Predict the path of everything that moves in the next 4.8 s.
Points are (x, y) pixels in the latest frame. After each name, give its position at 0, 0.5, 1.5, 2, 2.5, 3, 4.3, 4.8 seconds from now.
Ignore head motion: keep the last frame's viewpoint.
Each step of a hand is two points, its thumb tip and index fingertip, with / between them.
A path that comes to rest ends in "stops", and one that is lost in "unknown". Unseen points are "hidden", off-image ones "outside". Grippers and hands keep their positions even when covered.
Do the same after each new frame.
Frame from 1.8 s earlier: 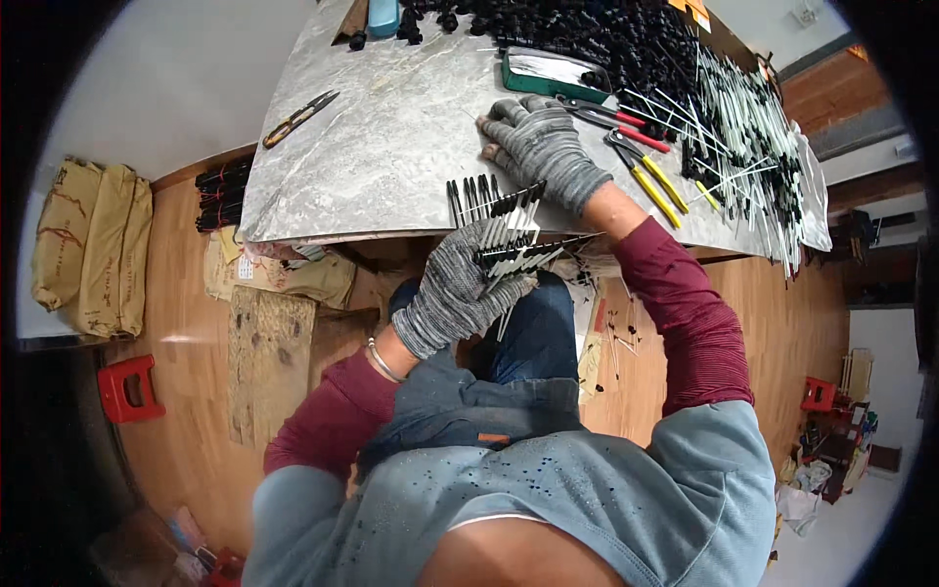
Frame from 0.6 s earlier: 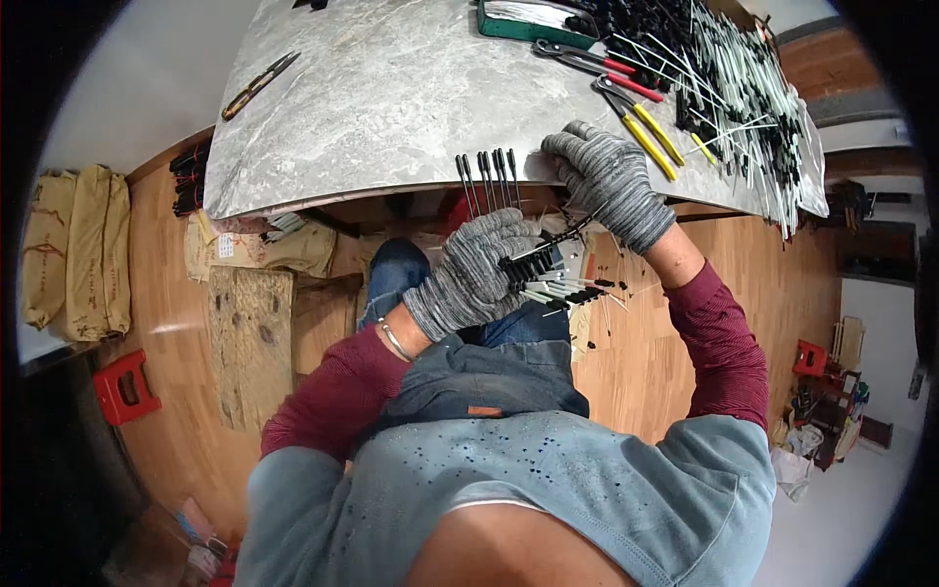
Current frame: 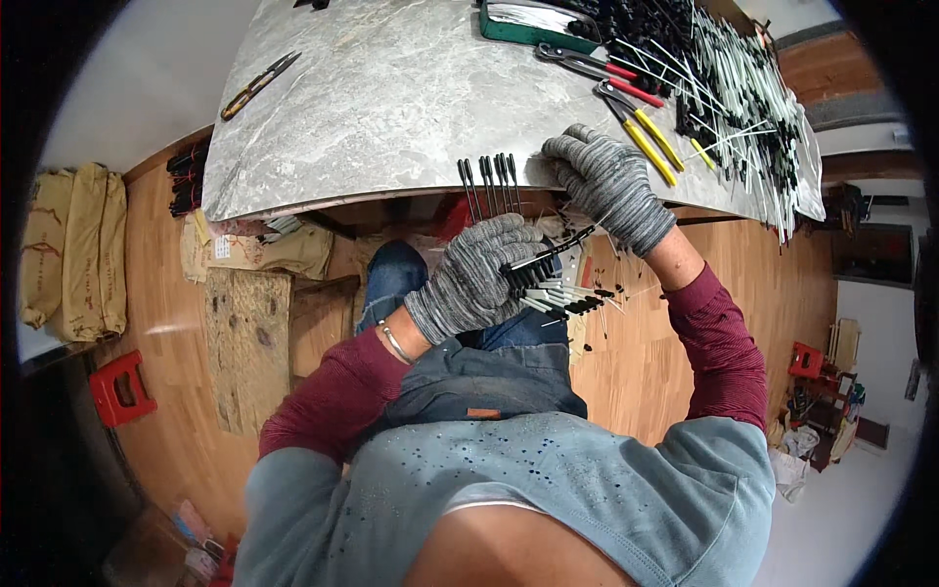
bundle of black and white umbrella ribs: (531, 267) (530, 268) (519, 270) (502, 269) (502, 269) (500, 272) (497, 258) (520, 372)
thin metal wire: (534, 158) (526, 157) (508, 156) (494, 160) (484, 160) (480, 161) (476, 155) (469, 255)
left hand: (536, 311)/(555, 274) (541, 309)/(553, 269) (531, 308)/(549, 278) (530, 304)/(545, 271) (522, 307)/(539, 271) (523, 296)/(536, 269) (520, 301)/(540, 268) (528, 384)/(541, 362)
right hand: (567, 172)/(561, 160) (561, 169)/(554, 159) (550, 165)/(539, 155) (539, 170)/(524, 158) (532, 174)/(523, 163) (527, 176)/(519, 166) (519, 168)/(512, 145) (495, 276)/(491, 247)

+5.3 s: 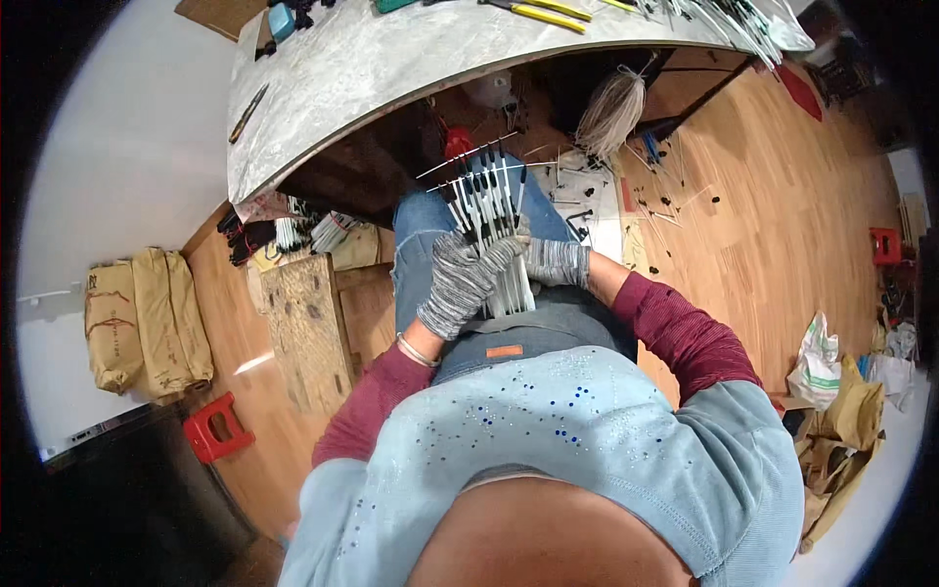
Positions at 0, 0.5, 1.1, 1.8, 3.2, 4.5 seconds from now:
bundle of black and white umbrella ribs: (496, 242) (483, 222) (474, 229) (474, 211) (468, 213) (523, 180)
thin metal wire: (467, 154) (460, 132) (484, 117) hidden (437, 127) hidden
left hand: (527, 258)/(529, 243) (491, 226)/(489, 199) (463, 136)/(442, 111) (469, 117)/(475, 113) (464, 145)/(492, 135) outside
right hand: (506, 267)/(500, 257) (459, 196)/(467, 179) (448, 188)/(456, 166) (457, 186)/(466, 180) (459, 183)/(460, 170) (494, 147)/(490, 166)

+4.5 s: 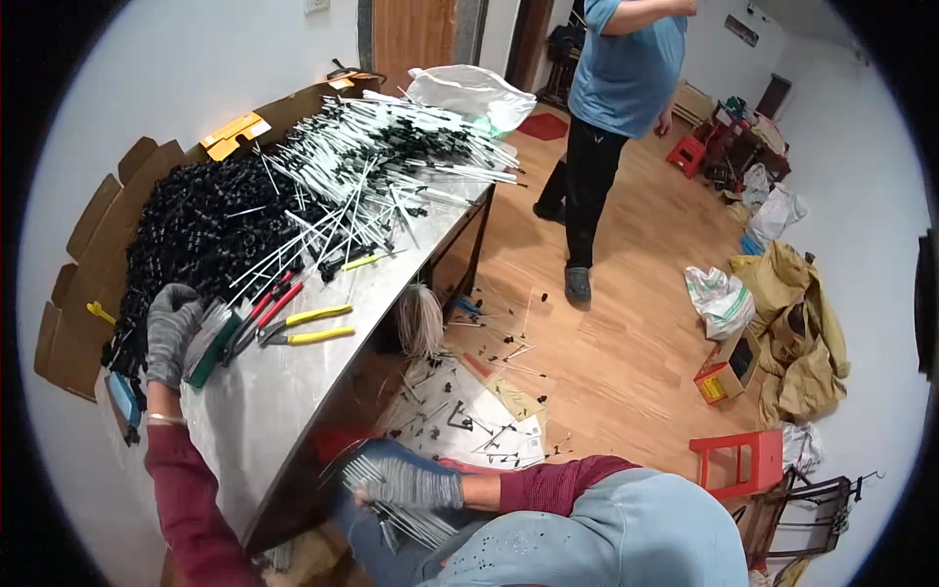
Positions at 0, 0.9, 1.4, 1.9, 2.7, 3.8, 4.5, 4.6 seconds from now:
bundle of black and white umbrella ribs: (399, 506) (385, 557) (384, 552) (382, 551) (381, 552) (376, 554) (379, 563) (380, 563)
black plastic umbrella runner: hidden (324, 530) (306, 531) stops
left hand: (200, 319)/(197, 309) (330, 539)/(318, 514) (299, 537)/(294, 513) (306, 538)/(297, 513) (306, 539)/(301, 519) (338, 541)/(309, 525) (328, 547)/(306, 522) (326, 548)/(304, 523)
right hand: (363, 501)/(371, 509) (360, 542)/(363, 546) (361, 544)/(364, 545) (359, 542)/(363, 543) (360, 545)/(361, 540) (360, 547)/(354, 533) stops

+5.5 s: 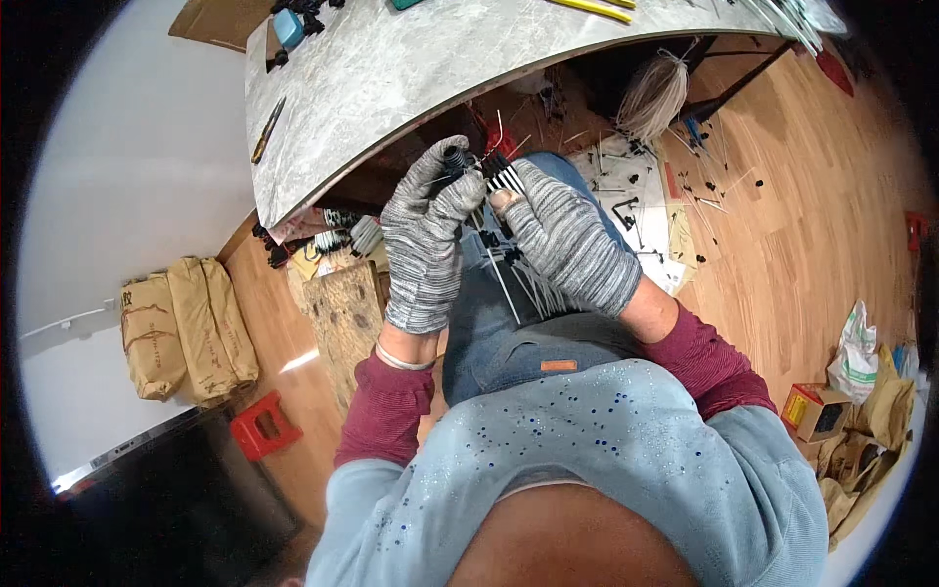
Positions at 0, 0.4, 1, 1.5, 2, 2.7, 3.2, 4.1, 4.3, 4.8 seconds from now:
bundle of black and white umbrella ribs: (514, 249) (510, 255) (511, 257) (515, 262) (500, 263) (495, 294) (507, 270) (498, 256) (494, 253) (490, 263)
thin metal wire: (493, 150) (484, 157) (478, 163) (484, 168) (466, 172) hidden hidden hidden hidden hidden
black plastic umbrella runner: (455, 161) (452, 171) (452, 180) (457, 184) (445, 192) (456, 252) (463, 199) (446, 172) (446, 173) (444, 185)
left hand: (487, 194)/(473, 158) (478, 200)/(466, 169) (471, 216)/(463, 173) (464, 211)/(465, 167) (451, 226)/(459, 185) (454, 298)/(474, 228) (455, 228)/(446, 208) (467, 197)/(459, 189) (461, 199)/(454, 188) (474, 207)/(458, 195)
right hand: (513, 220)/(508, 191) (517, 238)/(495, 205) (504, 235)/(495, 223) (510, 234)/(516, 228) (494, 243)/(498, 235) (505, 301)/(505, 282) (500, 254)/(498, 253) (505, 216)/(502, 188) (506, 230)/(498, 202) (505, 241)/(496, 214)

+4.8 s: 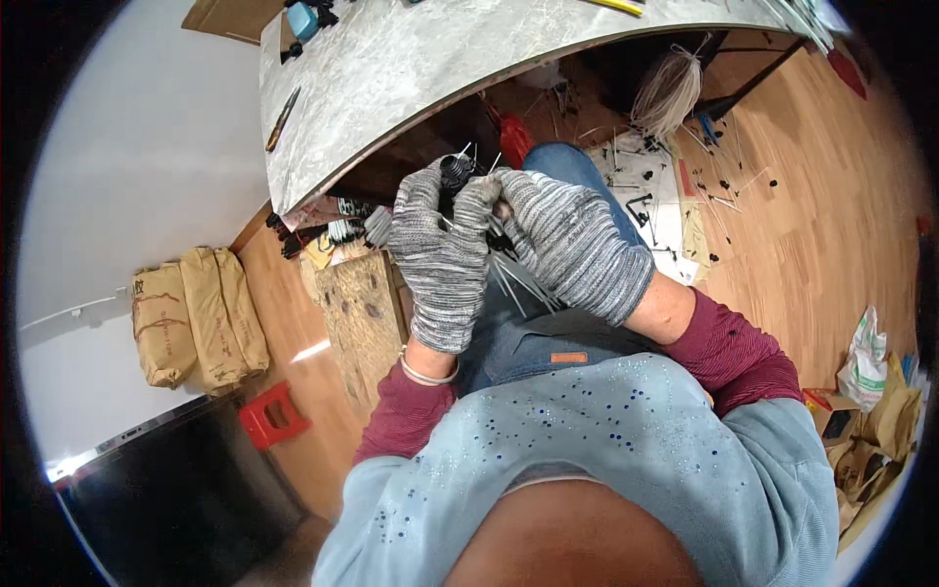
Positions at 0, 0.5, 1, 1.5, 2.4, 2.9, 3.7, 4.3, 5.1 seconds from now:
bundle of black and white umbrella ribs: (500, 247) (493, 242) (495, 240) (492, 254) (468, 257) (490, 263) (479, 261) (472, 249) (478, 250)
black plastic umbrella runner: (455, 169) (447, 169) (455, 161) (432, 169) (410, 194) (432, 190) (440, 177) (420, 179) (437, 184)
left hand: (485, 191)/(469, 180) (477, 188)/(472, 178) (472, 188)/(481, 172) (463, 172)/(475, 173) (444, 201)/(461, 195) (487, 192)/(480, 184) (503, 210)/(480, 175) (463, 191)/(450, 175) (480, 195)/(462, 175)
right hand: (515, 224)/(507, 198) (508, 219)/(506, 192) (527, 231)/(510, 185) (505, 226)/(490, 199) (490, 250)/(478, 226) (502, 251)/(497, 220) (500, 246)/(487, 220) (507, 252)/(506, 244) (490, 174)/(483, 152)

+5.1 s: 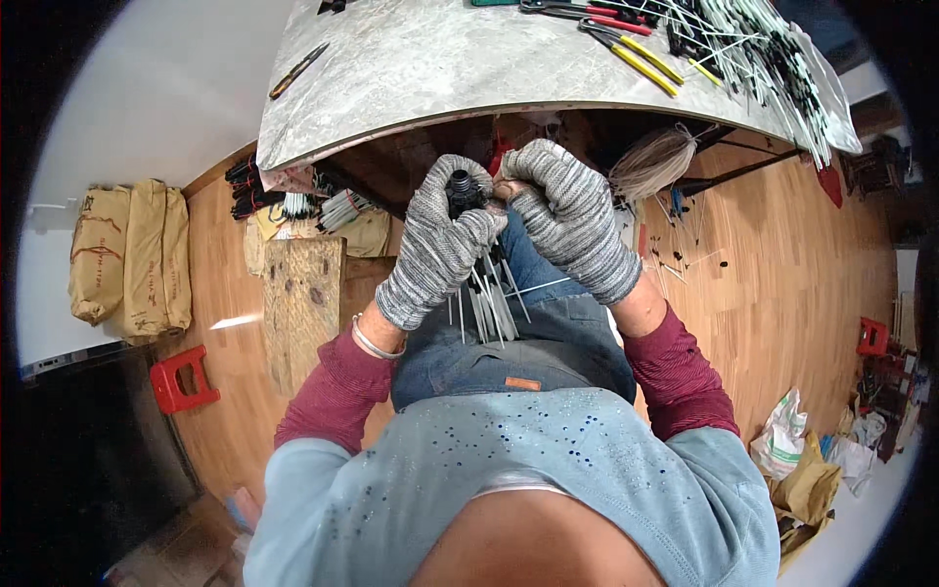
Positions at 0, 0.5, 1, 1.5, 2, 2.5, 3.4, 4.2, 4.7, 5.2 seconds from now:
bundle of black and white umbrella ribs: (484, 267) (492, 268) (461, 255) (462, 255) (468, 266) (473, 273) (493, 276) (490, 275) (492, 273) (494, 290)
black plastic umbrella runner: (464, 191) (468, 191) (419, 178) (444, 177) (454, 182) (460, 194) (482, 185) (480, 185) (483, 185) (491, 214)
yellow-handled pliers: (634, 54) (634, 54) (618, 38) (558, 152) (533, 165) (544, 198) (566, 187) (563, 189) (569, 198) (577, 274)
left hand: (502, 215)/(491, 191) (495, 219)/(488, 192) (473, 209)/(446, 191) (490, 215)/(484, 190) (495, 218)/(481, 183) (509, 239)/(499, 208) (522, 222)/(513, 198) (520, 219)/(509, 192) (528, 226)/(518, 186) (543, 265)/(536, 216)
right hand: (519, 198)/(520, 177) (528, 214)/(530, 202) (623, 53)/(645, 47) (579, 198)/(558, 166) (592, 188)/(557, 163) (572, 222)/(563, 203) (609, 215)/(593, 191) (609, 225)/(595, 195) (613, 231)/(601, 200) (629, 321)/(583, 332)

